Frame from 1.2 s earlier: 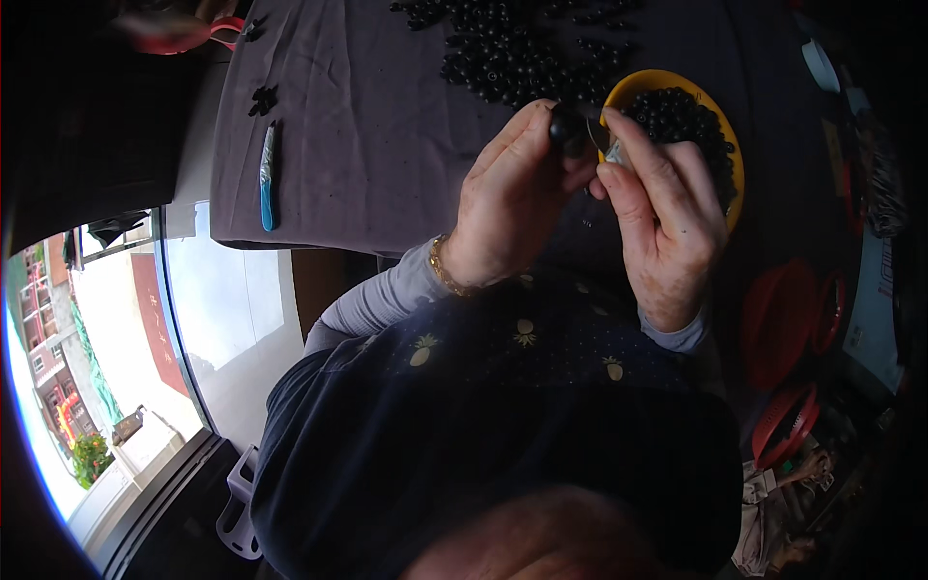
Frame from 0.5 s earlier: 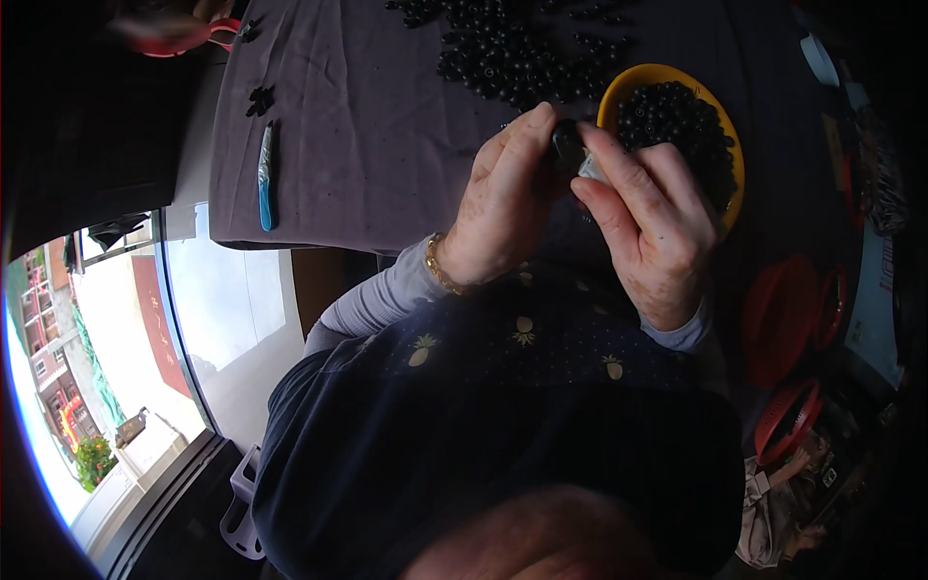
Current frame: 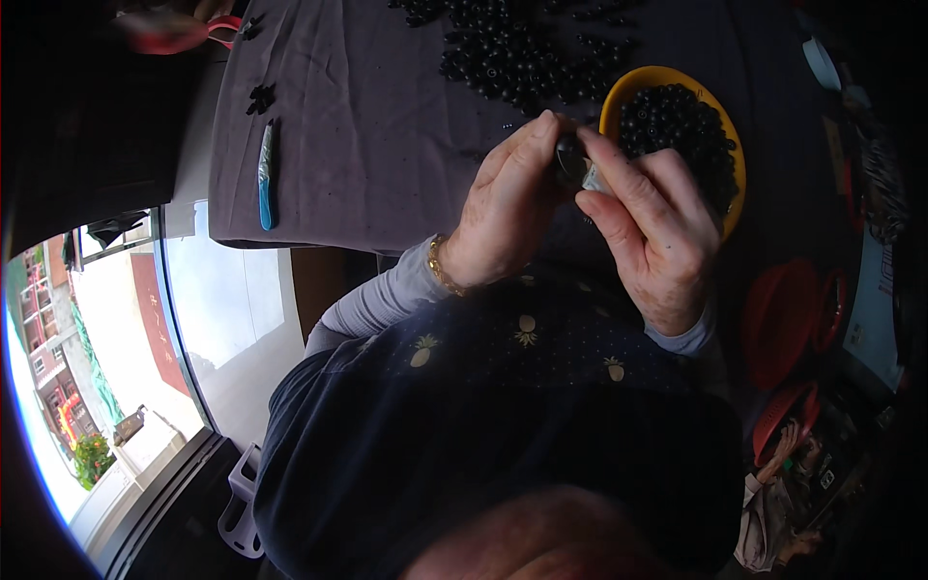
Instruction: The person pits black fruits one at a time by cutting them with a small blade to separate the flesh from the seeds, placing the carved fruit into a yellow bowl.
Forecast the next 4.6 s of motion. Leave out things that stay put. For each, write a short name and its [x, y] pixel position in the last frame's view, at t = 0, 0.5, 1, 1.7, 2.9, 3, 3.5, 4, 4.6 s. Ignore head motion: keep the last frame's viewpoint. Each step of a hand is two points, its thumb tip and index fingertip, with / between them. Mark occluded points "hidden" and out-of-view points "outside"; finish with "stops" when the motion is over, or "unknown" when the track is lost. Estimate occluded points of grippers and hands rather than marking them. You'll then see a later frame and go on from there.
small knife with pale handle: [593, 178] [594, 182] [590, 166] [576, 194] [589, 169] [592, 164] [589, 185] [586, 185] [675, 159]
black oval fruit: [568, 151] [571, 155] [569, 165] [562, 131] [564, 132] [570, 141] [564, 130] [582, 154] hidden
left hand: [531, 115]/[588, 134] [540, 124]/[594, 136] [543, 138]/[591, 148] [536, 124]/[571, 140] [536, 131]/[580, 138] [541, 135]/[584, 140] [534, 121]/[582, 125] [561, 138]/[588, 155] [455, 84]/[462, 67]
right hand: [592, 191]/[593, 138] [592, 197]/[594, 144] [591, 178]/[586, 128] [571, 189]/[574, 143] [571, 182]/[591, 131] [570, 180]/[590, 130] [582, 196]/[591, 137] [589, 174]/[584, 132] [661, 158]/[670, 136]

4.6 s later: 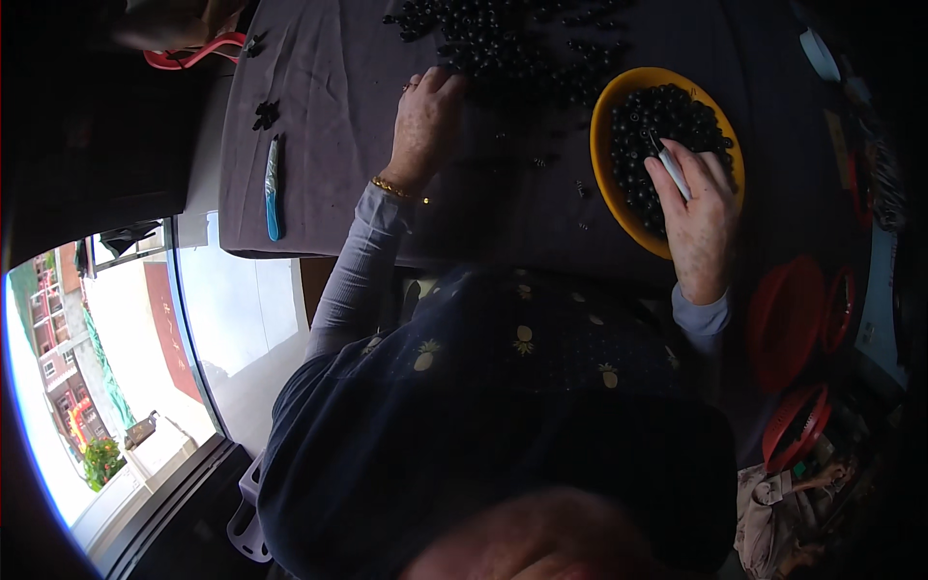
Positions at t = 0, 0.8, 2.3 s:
small knife with pale handle: [668, 162] [533, 173] [566, 157]
black oval fruit: hidden [527, 142] [538, 125]
left hand: [453, 98]/[459, 81] [507, 163]/[542, 151] [513, 125]/[554, 126]
right hand: [654, 162]/[662, 140] [533, 183]/[528, 135] [553, 174]/[561, 121]

